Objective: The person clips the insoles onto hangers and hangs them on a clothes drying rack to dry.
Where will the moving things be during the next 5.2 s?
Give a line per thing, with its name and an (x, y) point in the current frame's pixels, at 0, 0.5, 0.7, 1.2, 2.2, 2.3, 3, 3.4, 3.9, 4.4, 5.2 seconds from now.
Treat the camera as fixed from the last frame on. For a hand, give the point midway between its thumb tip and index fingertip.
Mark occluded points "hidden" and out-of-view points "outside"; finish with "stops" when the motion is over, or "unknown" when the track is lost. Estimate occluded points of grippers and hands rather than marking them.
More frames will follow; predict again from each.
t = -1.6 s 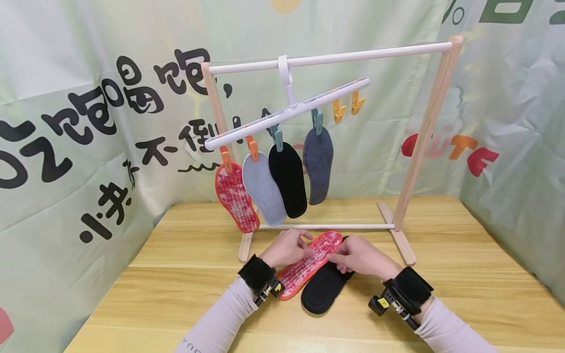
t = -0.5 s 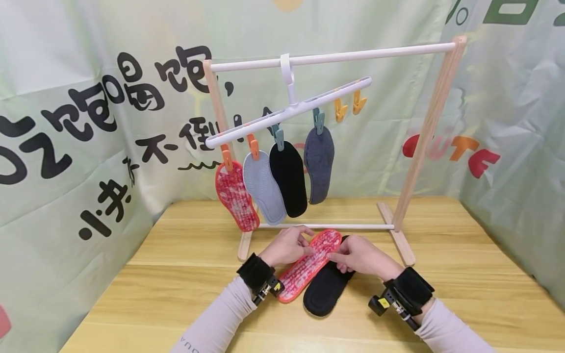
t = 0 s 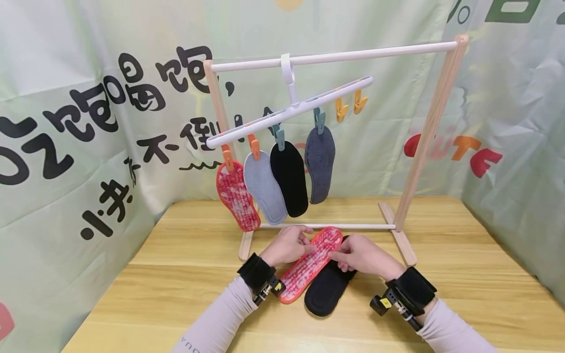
red patterned insole: (311, 265) (311, 264) (311, 264) (312, 265) (313, 264) (313, 264) (314, 261) (315, 260) (316, 257) (319, 251) (323, 246)
right hand: (338, 264) (338, 263) (339, 262) (340, 261) (338, 255) (338, 255) (337, 250) (337, 248) (339, 245) (341, 240) (342, 232)

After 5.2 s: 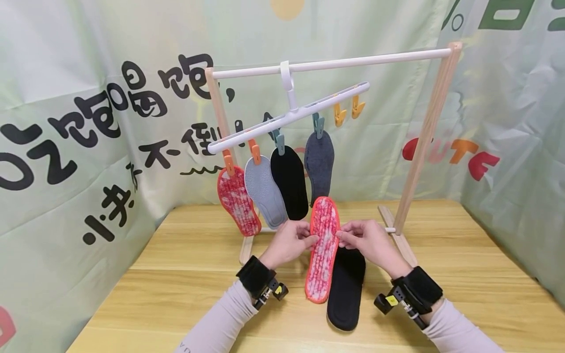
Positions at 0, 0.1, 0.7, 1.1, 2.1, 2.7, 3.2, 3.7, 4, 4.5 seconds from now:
red patterned insole: (323, 249) (323, 248) (325, 238) (328, 226) (336, 203) (339, 193) (342, 189) (340, 189) (338, 189) (335, 187)
left hand: (323, 240) (324, 240) (326, 230) (328, 221) (336, 198) (339, 189) (342, 184) (341, 184) (339, 183) (334, 183)
right hand: (342, 236) (342, 235) (346, 226) (350, 219) (363, 188) (362, 144) (351, 118) (345, 108) (343, 110) (341, 117)

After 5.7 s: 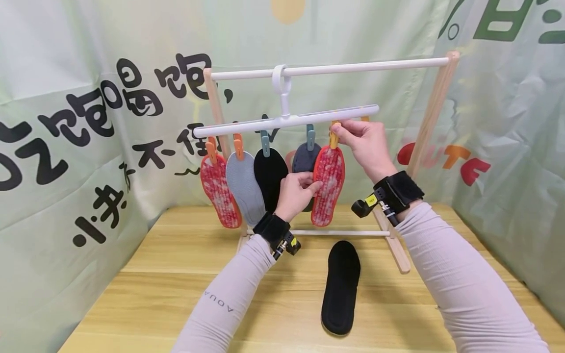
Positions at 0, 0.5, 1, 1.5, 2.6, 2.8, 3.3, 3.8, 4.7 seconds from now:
red patterned insole: (328, 185) (328, 184) (328, 183) (329, 183) (330, 183) (330, 183) (329, 182) (334, 174) (334, 174)
left hand: (327, 181) (328, 179) (328, 178) (328, 178) (328, 180) (328, 181) (326, 182) (325, 187) (328, 203)
right hand: (338, 123) (337, 124) (337, 124) (337, 126) (335, 129) (336, 129) (339, 132) (347, 139) (354, 171)

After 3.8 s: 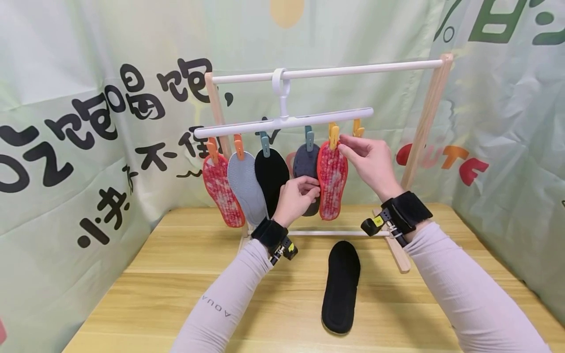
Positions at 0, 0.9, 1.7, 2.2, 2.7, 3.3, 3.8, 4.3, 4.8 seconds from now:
left hand: (325, 188) (327, 204) (338, 231) (338, 244) (337, 250) (335, 255) (334, 258) (333, 261) (333, 264)
right hand: (345, 140) (353, 171) (351, 227) (353, 246) (357, 254) (363, 261) (363, 265) (363, 269) (365, 273)

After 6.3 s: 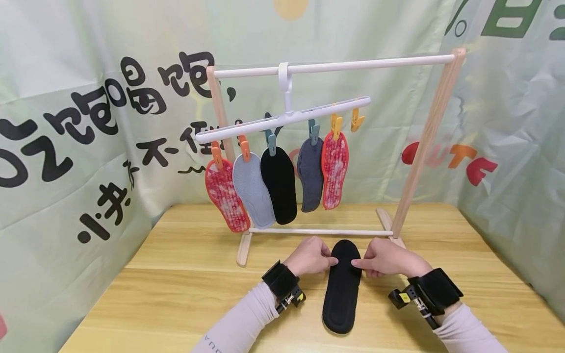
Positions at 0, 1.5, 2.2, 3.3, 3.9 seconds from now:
black insole: (343, 285) (343, 278) (343, 269) (345, 264) (346, 253)
left hand: (340, 266) (341, 255) (340, 245) (340, 243) (342, 233)
right hand: (367, 273) (369, 267) (368, 257) (366, 250) (368, 240)

